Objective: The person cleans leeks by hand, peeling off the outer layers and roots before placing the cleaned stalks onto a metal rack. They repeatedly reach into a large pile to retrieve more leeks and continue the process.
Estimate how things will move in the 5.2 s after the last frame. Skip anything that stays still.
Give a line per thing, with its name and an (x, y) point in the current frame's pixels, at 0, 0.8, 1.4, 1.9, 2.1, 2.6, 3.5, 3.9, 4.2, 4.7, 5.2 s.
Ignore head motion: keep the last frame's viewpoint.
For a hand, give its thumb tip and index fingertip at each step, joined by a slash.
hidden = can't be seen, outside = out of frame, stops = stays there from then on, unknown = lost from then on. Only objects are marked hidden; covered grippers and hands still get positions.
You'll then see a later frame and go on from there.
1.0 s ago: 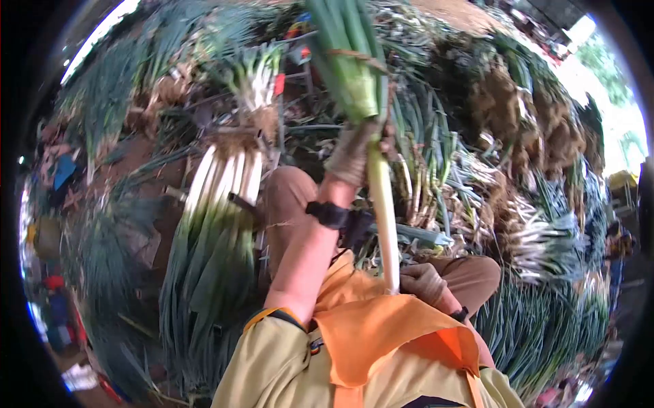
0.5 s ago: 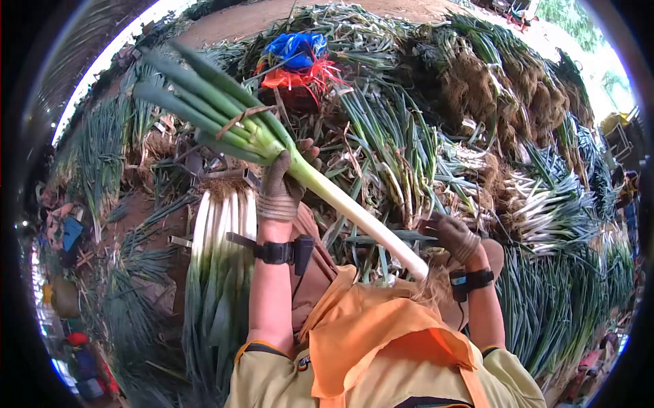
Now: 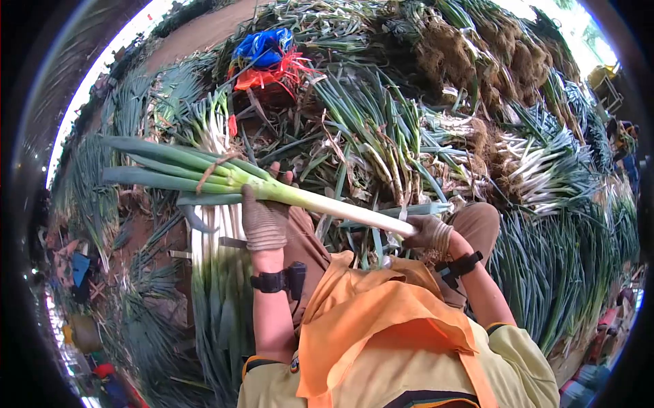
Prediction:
large leek with long white stalk: (276, 192) (334, 158) (344, 163) (272, 164) (269, 182) (304, 209) (326, 164) (539, 162) (569, 262) (542, 271) (542, 269)
left hand: (246, 186)/(260, 164) (293, 104)/(312, 89) (321, 115)/(327, 92) (214, 126)/(220, 121) (211, 147)/(218, 149) (241, 173)/(250, 171) (246, 73)/(244, 71) (599, 93)/(600, 93) (484, 157)/(479, 146) (368, 184)/(366, 183) (369, 178)/(370, 177)
right hand: (403, 243)/(398, 226) (398, 153)/(400, 136) (502, 108)/(501, 104) (394, 245)/(386, 232) (398, 248)/(397, 241) (396, 260)/(396, 259) (441, 255)/(440, 207) (493, 279)/(499, 262) (520, 286)/(517, 285) (515, 286)/(507, 292) (410, 175)/(415, 178)

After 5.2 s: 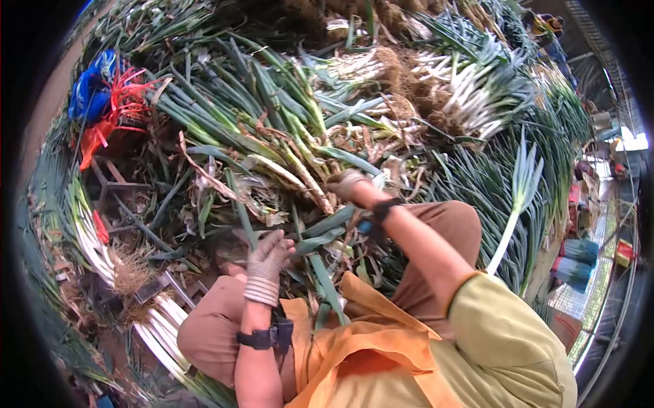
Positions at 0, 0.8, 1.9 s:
slender leek with dry outer leaves: (286, 153) (281, 204) (265, 197)
left hand: (281, 242)/(280, 234) (264, 215)/(279, 215) (262, 233)/(276, 229)
right hand: (331, 189)/(338, 185) (320, 323)/(326, 321) (359, 349)/(346, 329)

